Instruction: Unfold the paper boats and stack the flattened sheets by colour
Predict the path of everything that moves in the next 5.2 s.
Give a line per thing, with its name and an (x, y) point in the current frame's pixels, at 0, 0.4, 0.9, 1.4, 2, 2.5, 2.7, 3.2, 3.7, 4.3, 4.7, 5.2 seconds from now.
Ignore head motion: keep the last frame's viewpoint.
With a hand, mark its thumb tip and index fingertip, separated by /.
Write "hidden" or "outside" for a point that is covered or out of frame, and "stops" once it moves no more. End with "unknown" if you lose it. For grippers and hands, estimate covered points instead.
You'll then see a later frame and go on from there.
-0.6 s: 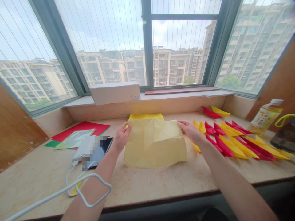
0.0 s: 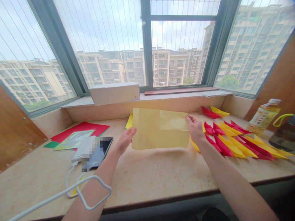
creased pale yellow paper sheet: (160, 129) (153, 126) (154, 124) (160, 120) (152, 116) (146, 122) (143, 121) (145, 121) stops
left hand: (138, 129)/(141, 129) (134, 127)/(135, 128) (133, 127)/(135, 127) (139, 130)/(139, 131) (134, 127)/(133, 128) (125, 128)/(125, 127) (123, 125)/(123, 124) (145, 126)/(144, 120) (144, 123)/(144, 121) (145, 122)/(145, 119) (145, 122)/(145, 119) (143, 121)/(143, 119)
right hand: (186, 117)/(185, 117) (179, 119)/(174, 123) (177, 122)/(173, 123) (181, 119)/(178, 120) (174, 124)/(173, 128) (165, 126)/(166, 119) (160, 123)/(160, 118) (162, 125)/(161, 126) (147, 122)/(149, 119) stops

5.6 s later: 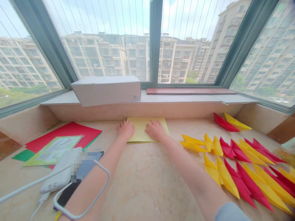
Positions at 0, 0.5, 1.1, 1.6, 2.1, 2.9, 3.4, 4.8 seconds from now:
red origami boat paper: (225, 125) (225, 125) (225, 125) (225, 125) (225, 125) (225, 125) (222, 121) (156, 147)
left hand: (132, 126)/(131, 123) (130, 129)/(131, 124) (143, 130)/(143, 125) (144, 130)/(146, 125) (146, 130)/(145, 124) (143, 125)/(143, 124) (146, 138)/(145, 141) (156, 164)/(148, 142)
right hand: (146, 130)/(147, 127) (146, 137)/(145, 130) (146, 134)/(146, 130) (151, 126)/(155, 122) (147, 130)/(148, 124) (175, 118)/(174, 117) (236, 129)/(229, 129) (157, 167)/(156, 169)

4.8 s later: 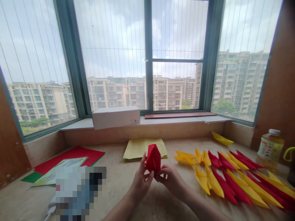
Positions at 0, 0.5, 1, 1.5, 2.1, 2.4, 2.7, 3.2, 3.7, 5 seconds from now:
red origami boat paper: (153, 160) (153, 156) (146, 156) (147, 155) (155, 167) (153, 165) (142, 156) (142, 156) (145, 159) (154, 167)
left hand: (153, 170)/(147, 153) (154, 169)/(151, 159) (149, 165)/(148, 161) (148, 166)/(144, 156) (154, 169)/(149, 155) (152, 166)/(147, 157) (141, 159)/(137, 155) (141, 159)/(137, 154) (144, 161)/(140, 156) (153, 168)/(152, 160)
right hand: (155, 177)/(154, 178) (155, 177)/(157, 176) (160, 169)/(159, 171) (165, 161)/(164, 157) (160, 178)/(153, 173) (161, 172)/(156, 173) (168, 163)/(162, 156) (176, 166)/(163, 161) (172, 168)/(164, 170) (163, 169)/(160, 157)

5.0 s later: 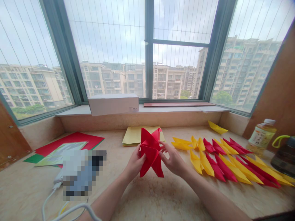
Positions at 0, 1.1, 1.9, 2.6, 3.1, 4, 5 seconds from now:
red origami boat paper: (151, 151) (152, 152) (154, 152) (155, 154) (155, 160) (152, 158) (160, 143)
right hand: (160, 153)/(158, 142) (161, 150)/(158, 142) (171, 140)/(168, 134) (174, 138)/(170, 138) (170, 142)/(166, 137) (175, 140)/(174, 135) (185, 132)/(182, 131)

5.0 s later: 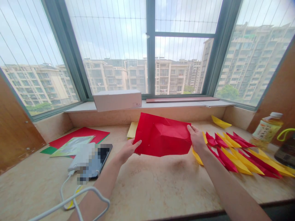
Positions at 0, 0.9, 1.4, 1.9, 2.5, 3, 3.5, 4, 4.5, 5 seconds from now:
red origami boat paper: (163, 136) (156, 129) (157, 129) (148, 129) stops
left hand: (143, 139)/(144, 143) (136, 133)/(136, 141) (140, 137)/(139, 141) (131, 133)/(129, 128) (144, 135)/(146, 131) (144, 131)/(143, 127) stops
right hand: (187, 125)/(184, 125) (177, 131)/(175, 129) (178, 131)/(179, 125) (163, 125)/(160, 123) (154, 129)/(153, 128) (146, 131)/(150, 128) (147, 129)/(151, 125) (147, 129)/(148, 126) stops

